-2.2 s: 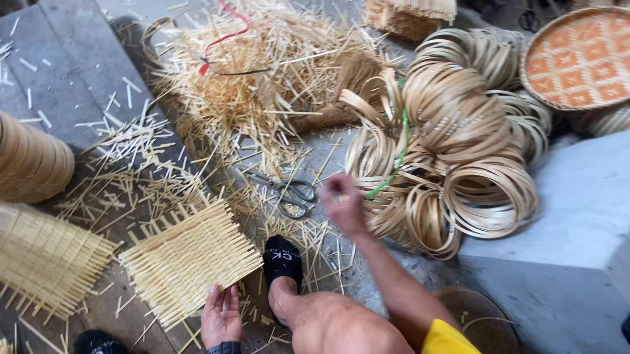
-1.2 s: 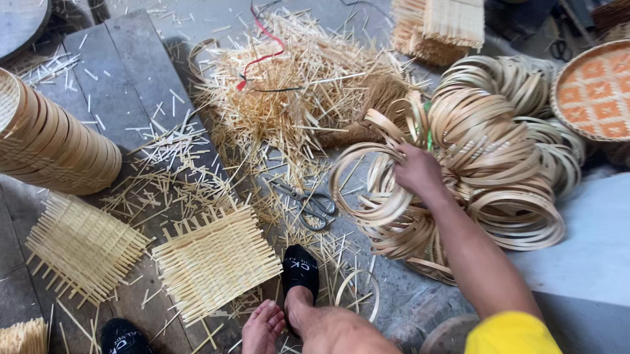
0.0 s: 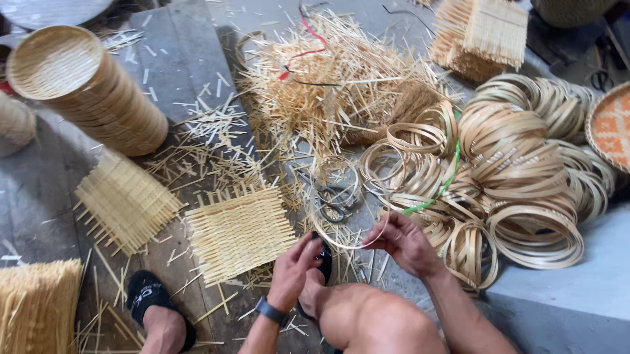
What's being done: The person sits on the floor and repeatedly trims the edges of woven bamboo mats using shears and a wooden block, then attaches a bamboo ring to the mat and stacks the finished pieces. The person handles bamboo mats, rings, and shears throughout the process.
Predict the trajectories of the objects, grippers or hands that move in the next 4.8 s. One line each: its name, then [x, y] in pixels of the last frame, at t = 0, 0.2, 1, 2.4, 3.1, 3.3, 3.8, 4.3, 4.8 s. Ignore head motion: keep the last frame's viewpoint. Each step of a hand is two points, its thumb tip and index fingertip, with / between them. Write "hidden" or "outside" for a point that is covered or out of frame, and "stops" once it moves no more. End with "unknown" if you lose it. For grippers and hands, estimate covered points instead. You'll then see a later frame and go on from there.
thin bamboo ring: [348, 205] [321, 200] [300, 242] [224, 242] [239, 244] [245, 235] [252, 233] stops
left hand: [311, 248]/[310, 237] [275, 224]/[291, 208] [221, 247]/[244, 231] [148, 236]/[173, 242] [175, 226]/[185, 229] [205, 234]/[203, 230] [220, 240]/[217, 236] [222, 240]/[218, 238] [227, 236]/[221, 234]
right hand: [383, 230]/[377, 234] [361, 217]/[353, 210] [305, 203]/[289, 197] [286, 197]/[270, 216] [277, 212]/[276, 210] [276, 210]/[279, 206] [280, 219]/[283, 212] stops

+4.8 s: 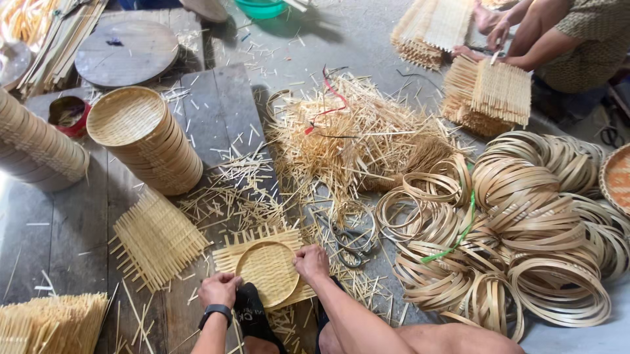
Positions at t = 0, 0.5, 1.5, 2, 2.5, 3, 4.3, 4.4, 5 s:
woven bamboo mat: [264, 268] [264, 268] [277, 257] [276, 258] [272, 284] [271, 288] [262, 285] [259, 283] [256, 278]
thin bamboo ring: [267, 273] [265, 274] [274, 267] [274, 266] [273, 285] [272, 289] hidden hidden hidden
thin bamboo ring: [352, 226] [352, 226] [352, 226] [352, 226] [352, 226] [352, 226] [352, 226] [352, 226] [353, 205]
left hand: [238, 276]/[232, 274] [234, 279]/[228, 277] [256, 249]/[257, 244] [257, 250]/[258, 244] [255, 255]/[258, 256] [263, 252]/[261, 263] [264, 299]/[253, 288] [278, 289]/[242, 276] [277, 289]/[245, 265]
right hand: [295, 259]/[294, 258] [294, 259]/[295, 256] [255, 294]/[251, 273] [254, 295]/[248, 273] [262, 252]/[259, 248] [268, 253]/[270, 256] [347, 267]/[349, 261] [346, 270]/[350, 255] [368, 222]/[367, 218]

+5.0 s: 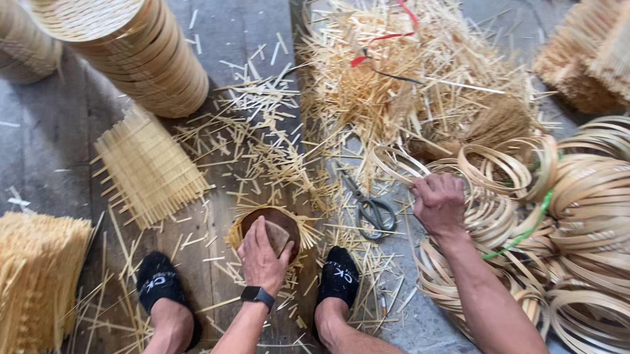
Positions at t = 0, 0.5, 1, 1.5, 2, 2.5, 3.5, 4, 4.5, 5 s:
woven bamboo mat: [269, 232] [273, 234] [280, 235] [276, 236] [284, 236] [286, 233] [284, 239] stops
thin bamboo ring: [402, 166] [435, 161] [473, 154] stops
metal shears: [367, 206] [367, 206] [365, 215] [323, 253] [326, 230] [339, 225] [334, 221] [338, 221] [342, 220] [332, 222]
round wooden block with handle: [270, 234] [272, 237] [281, 236] [280, 238] [288, 239] [290, 238] [286, 241] stops
left hand: [291, 246]/[258, 216] [291, 247]/[265, 215] [294, 257]/[282, 220] [292, 258]/[280, 219] [306, 253]/[277, 224] [294, 264]/[292, 224] [306, 260]/[276, 220] [298, 263]/[283, 217] [299, 262]/[276, 220] [293, 265]/[286, 219]
right hand: [416, 192]/[416, 187] [426, 218]/[437, 204] [365, 234]/[369, 227] [321, 274]/[332, 276] [344, 241]/[355, 231] [355, 225]/[361, 223] [357, 221]/[360, 216] [357, 222]/[365, 217] [356, 223]/[361, 220] [351, 226]/[357, 220]

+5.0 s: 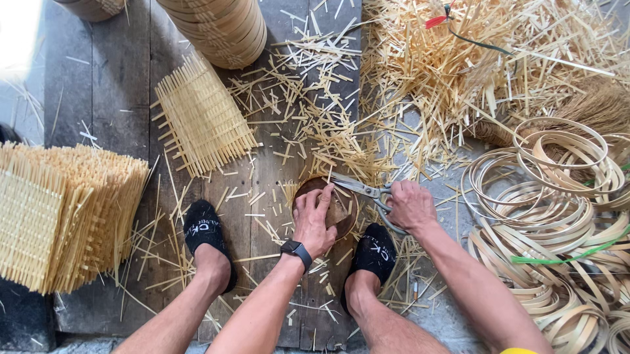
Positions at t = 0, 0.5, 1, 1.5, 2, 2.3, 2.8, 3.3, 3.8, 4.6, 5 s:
woven bamboo mat: [325, 206] [320, 203] [315, 204] [317, 210] [317, 210] [321, 212] [324, 217] [333, 220] [329, 219] [323, 209] [333, 198]
thin bamboo ring: [325, 207] [320, 205] [315, 206] [317, 211] [317, 210] [321, 212] [324, 217] [333, 218] [329, 219] [323, 209] [333, 198]
metal shears: [374, 194] [371, 196] [371, 195] [367, 197] [375, 194] [368, 195] [419, 176] [418, 183] stops
round wooden block with handle: [326, 208] [320, 206] [316, 206] [318, 211] [317, 210] [322, 212] [330, 222] [330, 222] [331, 221] [325, 209] [344, 216]
left hand: [330, 229]/[330, 183] [339, 227]/[333, 193] [335, 231]/[333, 191] [337, 230]/[329, 188] [332, 236]/[333, 194] [330, 242]/[344, 206] [316, 189]/[308, 185] [328, 184]/[322, 180] [304, 213]/[298, 211] [304, 224]/[308, 219] [326, 199]/[322, 192]
right hand: [392, 201]/[399, 196] [388, 202]/[395, 195] [389, 200]/[395, 196] [387, 206]/[393, 198] [390, 201]/[399, 201] [383, 207]/[394, 196] [396, 202]/[407, 196] [355, 208]/[357, 206] [360, 219]/[362, 219] [351, 222]/[348, 222] [328, 226]/[348, 205]

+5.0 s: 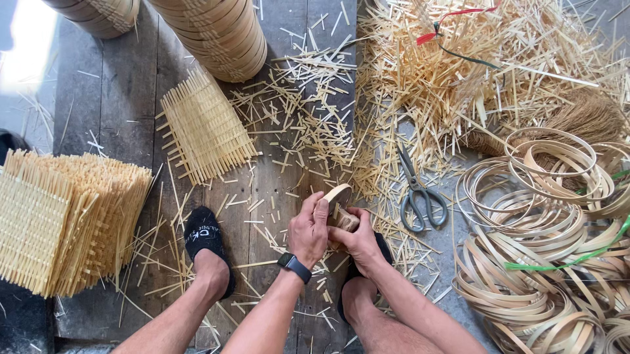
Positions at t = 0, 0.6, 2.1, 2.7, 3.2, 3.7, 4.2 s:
woven bamboo mat: [333, 202] [303, 209] outside outside stops
thin bamboo ring: [333, 202] [303, 209] outside outside stops
woven bamboo mat: [207, 126] [207, 126] [207, 126] [207, 126] [205, 128] [228, 143] [316, 199]
round wooden block with handle: [342, 218] [380, 210] [427, 224] [348, 204] [320, 203] [316, 195] hidden
left hand: [324, 202]/[322, 195] [278, 182]/[282, 203] [169, 1]/outside [313, 195]/[318, 191] [260, 123]/[205, 113] [241, 192]/[244, 167] [280, 209]/[259, 188]
right hand: [327, 229]/[348, 209] [389, 226]/[395, 200] [414, 237]/[453, 216] [387, 200]/[365, 194] [346, 229]/[345, 230] [375, 201]/[359, 204] [349, 204]/[351, 193]

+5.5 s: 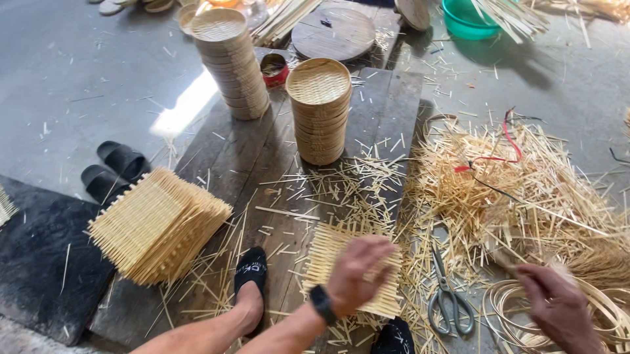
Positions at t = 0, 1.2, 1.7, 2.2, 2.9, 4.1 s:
thin bamboo ring: [517, 264] [356, 260] [357, 294] [356, 293] [349, 263] [349, 257]
left hand: [393, 267]/[395, 248] [314, 226]/[322, 240] [336, 239]/[335, 255] [344, 243]/[342, 261] [321, 249]/[320, 241] [319, 249]/[316, 243]
right hand: [519, 279]/[517, 269] [418, 253]/[396, 260] [396, 255]/[387, 272] [398, 249]/[413, 279] [379, 263]/[383, 258] [378, 257]/[381, 255]

